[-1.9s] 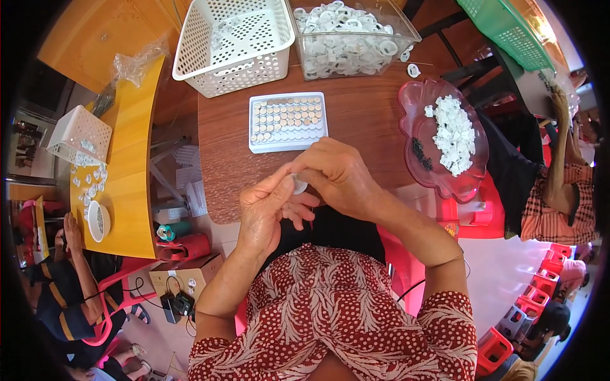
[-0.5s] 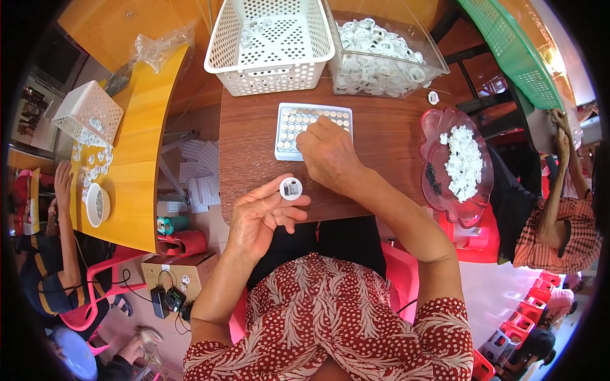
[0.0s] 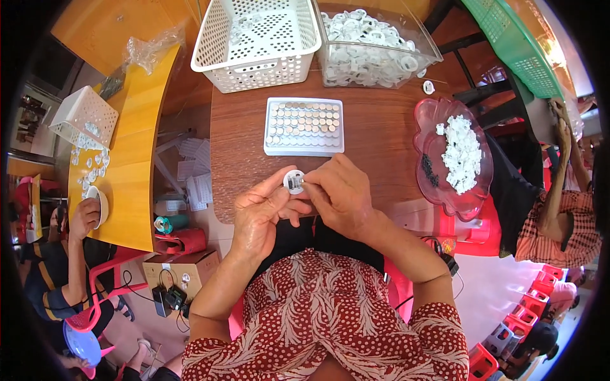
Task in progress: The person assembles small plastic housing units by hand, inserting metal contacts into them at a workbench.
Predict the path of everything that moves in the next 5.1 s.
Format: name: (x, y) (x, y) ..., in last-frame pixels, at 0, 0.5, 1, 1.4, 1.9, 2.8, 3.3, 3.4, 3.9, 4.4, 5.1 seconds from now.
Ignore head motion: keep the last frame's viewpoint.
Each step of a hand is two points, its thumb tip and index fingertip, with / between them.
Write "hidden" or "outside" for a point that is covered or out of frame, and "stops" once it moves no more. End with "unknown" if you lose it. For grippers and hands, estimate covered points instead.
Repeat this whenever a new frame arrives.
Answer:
round white plastic housing: (295, 181) (301, 191) (303, 194) (303, 196) (304, 200) (304, 199) (301, 190) (302, 187) (305, 137) (306, 123) (300, 124)
small silver button cell: (303, 181) (304, 188) (304, 194) (305, 199) (305, 199) (306, 200) (302, 191) (303, 188) hidden hidden hidden
left hand: (286, 189)/(293, 171) (297, 200)/(299, 179) (297, 202)/(300, 182) (298, 205)/(301, 185) (300, 210)/(303, 188) (297, 203)/(305, 187) (295, 197)/(299, 178) (297, 195)/(300, 175) (304, 145)/(307, 123) (305, 131)/(307, 110) (299, 130)/(303, 112)
right hand: (310, 184)/(313, 182) (308, 209)/(317, 199) (311, 209)/(317, 200) (312, 201)/(319, 196) (315, 201)/(318, 198) (310, 196)/(313, 196) (316, 192)/(319, 186) (313, 192)/(316, 187) (316, 141)/(320, 138) (314, 125)/(316, 124) (309, 127)/(311, 127)

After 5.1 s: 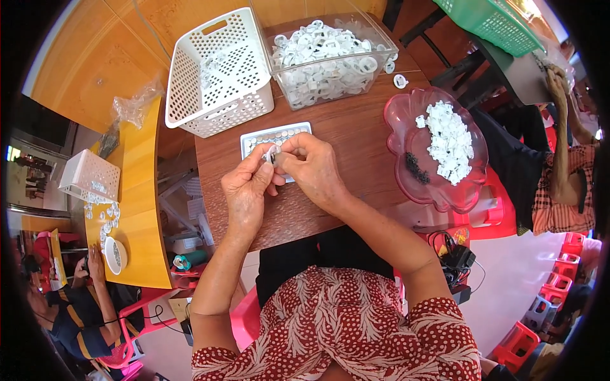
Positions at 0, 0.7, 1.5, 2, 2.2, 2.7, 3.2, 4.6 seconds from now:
round white plastic housing: (272, 155) (270, 154) (268, 152) (265, 156) (265, 155) (265, 156) (269, 155) (268, 183)
left hand: (271, 161)/(272, 143) (270, 161)/(272, 143) (268, 158)/(268, 141) (266, 165)/(262, 145) (265, 162)/(264, 142) (268, 164)/(265, 145) (266, 161)/(266, 142) (260, 186)/(268, 170)
right hand: (281, 156)/(284, 155) (281, 155)/(290, 157) (283, 157)/(280, 150) (278, 163)/(273, 157) (280, 159)/(276, 155) (278, 159)/(277, 155) (283, 159)/(283, 153) (286, 172)/(284, 170)

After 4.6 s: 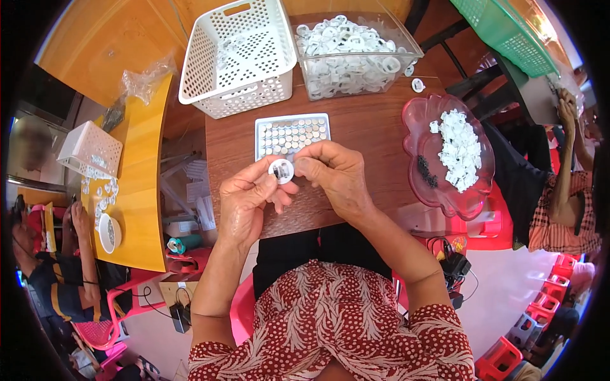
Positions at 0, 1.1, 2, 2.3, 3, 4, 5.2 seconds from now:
round white plastic housing: (281, 171) (288, 191) (295, 204) (298, 206) (295, 201) (292, 202) (289, 203)
left hand: (273, 173)/(282, 158) (283, 194)/(290, 178) (293, 208)/(299, 195) (294, 211)/(299, 196) (289, 204)/(296, 192) (289, 204)/(295, 193) (292, 200)/(295, 192)
right hand: (302, 162)/(300, 159) (305, 188)/(303, 181) (304, 213)/(309, 209) (304, 206)/(313, 202) (301, 197)/(305, 196) (302, 205)/(302, 201) (305, 208)/(307, 206)

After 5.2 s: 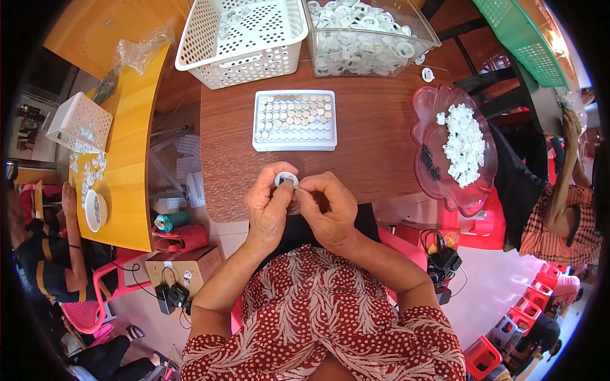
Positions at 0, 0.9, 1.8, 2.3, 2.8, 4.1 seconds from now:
left hand: (290, 179)/(294, 171) (287, 186)/(293, 177) (292, 193)/(297, 179) (293, 192)/(296, 180) (287, 192)/(290, 174) (281, 184)/(288, 167)
right hand: (304, 189)/(306, 187) (307, 187)/(312, 184) (305, 193)/(305, 188) (309, 210)/(301, 192) (310, 194)/(307, 181) (301, 188)/(298, 178)

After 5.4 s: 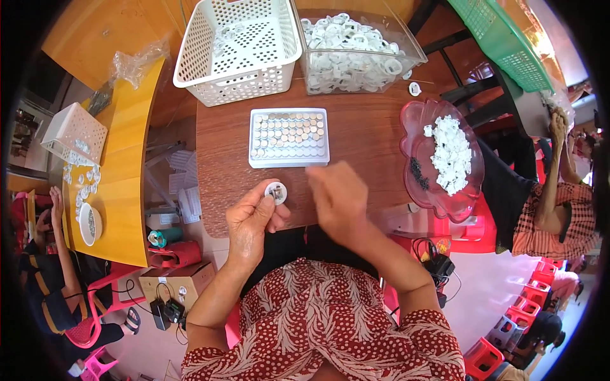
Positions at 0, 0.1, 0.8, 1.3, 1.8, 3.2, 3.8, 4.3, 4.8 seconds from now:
round white plastic housing: (275, 192) (273, 194) (258, 195) (258, 194) (258, 193) (261, 175) (261, 176) (260, 178) (269, 185)
left hand: (272, 196)/(278, 183) (269, 196)/(276, 184) (252, 196)/(261, 185) unknown
right hand: (317, 180)/(312, 171) (321, 158)/(316, 149) (271, 160)/(272, 155) (292, 152)/(287, 149) (279, 154)/(279, 156) (270, 156)/(272, 154) (271, 162)/(274, 158) (281, 201)/(282, 195) (285, 203)/(285, 197)

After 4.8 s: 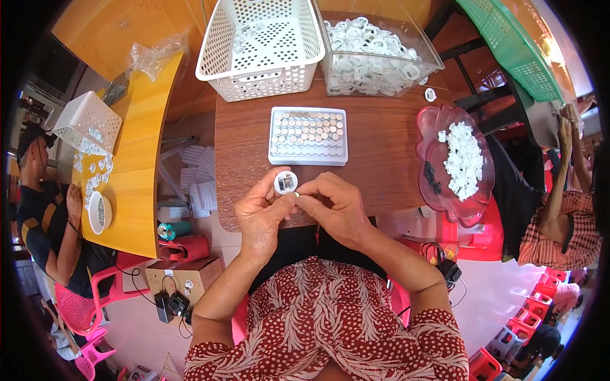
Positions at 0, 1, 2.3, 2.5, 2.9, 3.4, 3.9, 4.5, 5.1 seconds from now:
round white plastic housing: (286, 182) (302, 194) (310, 202) (311, 201) (304, 203) (310, 202) (306, 193) (306, 192) (302, 200)
small silver button cell: (296, 194) (315, 191) (314, 203) (311, 203) (307, 202) (308, 198) (308, 194) (309, 193) (302, 201)
left hand: (292, 194)/(286, 170) (301, 204)/(304, 182) (312, 213)/(315, 192) (315, 211)/(318, 191) (310, 212)/(310, 191) (313, 212)/(314, 190) (303, 202)/(307, 178) (302, 197)/(308, 179) (295, 203)/(301, 187)
right hand: (302, 200)/(302, 194) (323, 193)/(327, 191) (322, 206)/(325, 203) (320, 207)/(321, 199) (313, 203)/(320, 199) (315, 196)/(320, 194) (318, 191)/(320, 188) (316, 191)/(320, 189) (310, 202)/(314, 197)

